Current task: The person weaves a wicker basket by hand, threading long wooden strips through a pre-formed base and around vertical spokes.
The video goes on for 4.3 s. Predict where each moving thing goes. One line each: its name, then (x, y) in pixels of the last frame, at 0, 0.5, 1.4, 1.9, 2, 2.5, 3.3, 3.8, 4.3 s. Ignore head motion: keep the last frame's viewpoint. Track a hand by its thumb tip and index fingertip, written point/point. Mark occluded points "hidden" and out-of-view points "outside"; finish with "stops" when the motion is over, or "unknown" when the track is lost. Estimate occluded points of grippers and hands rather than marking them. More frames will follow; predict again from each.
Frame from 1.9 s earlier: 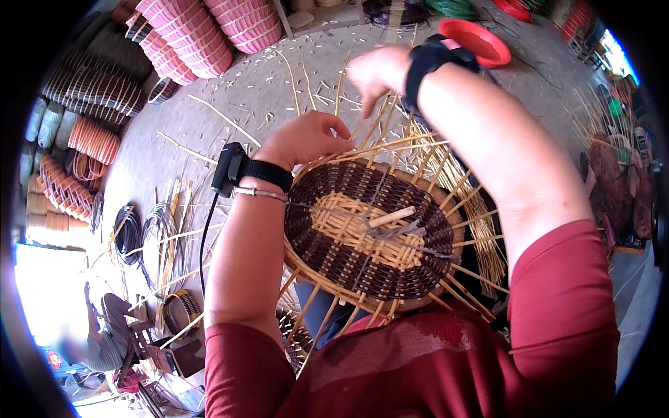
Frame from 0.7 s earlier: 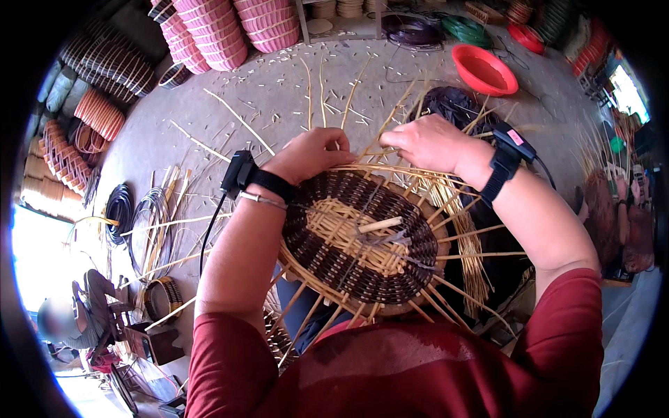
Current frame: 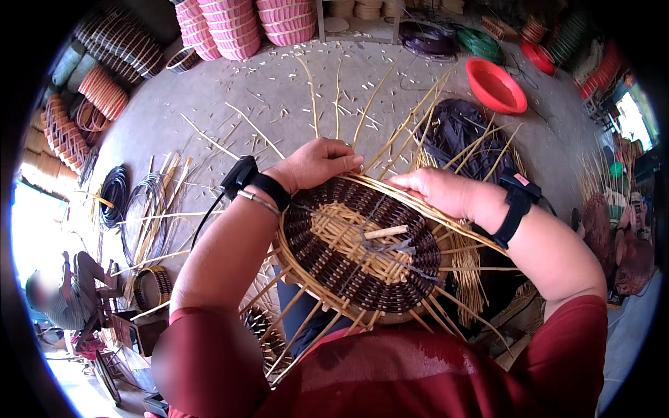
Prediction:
bunch of pale weaving strips: (418, 206) (418, 209) (413, 190) (411, 180) (412, 181) (416, 189) (418, 197) (413, 200) (423, 208)
left hand: (372, 172)/(364, 178) (374, 166)/(363, 156) (375, 172)/(373, 161) (380, 166)/(375, 156) (380, 163)/(378, 156) (375, 173)/(377, 167) (387, 207)/(381, 176) (378, 212)/(374, 179) (378, 193)/(384, 186)
right hand: (403, 218)/(382, 205) (402, 209)/(381, 201) (389, 196)/(389, 190) (397, 163)/(403, 162) (396, 161)/(408, 159) (404, 172)/(431, 169) (398, 190)/(403, 191) (422, 170)/(410, 167) (420, 205)/(411, 205)

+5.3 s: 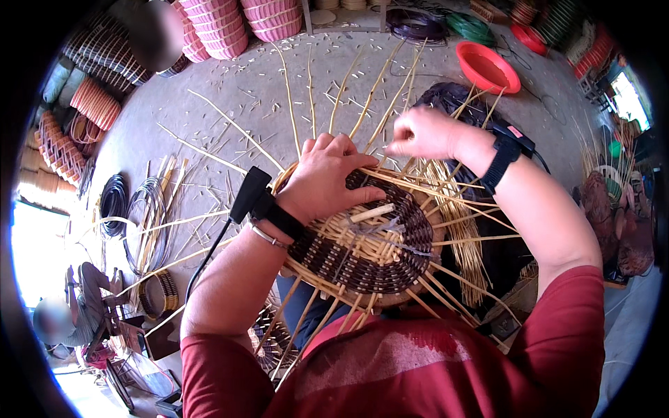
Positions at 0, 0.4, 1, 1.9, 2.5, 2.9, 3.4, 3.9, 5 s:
bunch of pale weaving strips: (423, 187) (425, 182) (434, 205) (441, 194) (444, 196) (439, 195) (438, 204) (462, 208) (461, 208)
left hand: (387, 203)/(380, 168) (389, 198)/(383, 157) (393, 198)/(398, 171) (406, 203)/(404, 162) (407, 203)/(405, 174) (400, 199)/(400, 174) (401, 193)/(410, 184) (412, 183)/(413, 170) (414, 215)/(413, 182)
right hand: (396, 160)/(410, 154) (408, 163)/(417, 157) (440, 205)/(424, 201) (447, 148)/(473, 144) (421, 184)/(431, 183) (447, 162)/(443, 161) (454, 216)/(450, 204) (458, 188)/(475, 191) (460, 167)/(451, 163)

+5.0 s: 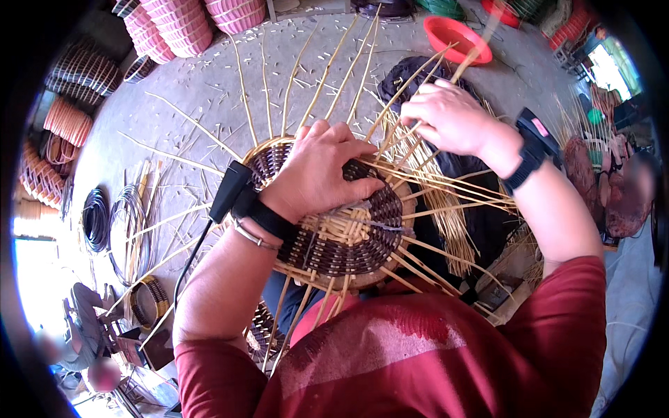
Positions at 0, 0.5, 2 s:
bunch of pale weaving strips: (431, 180) (425, 189) (440, 200)
left hand: (381, 191)/(376, 158) (382, 172)/(384, 165) (398, 208)/(394, 173)
right hand: (426, 137)/(416, 135) (435, 192)/(432, 190) (436, 182)/(437, 181)

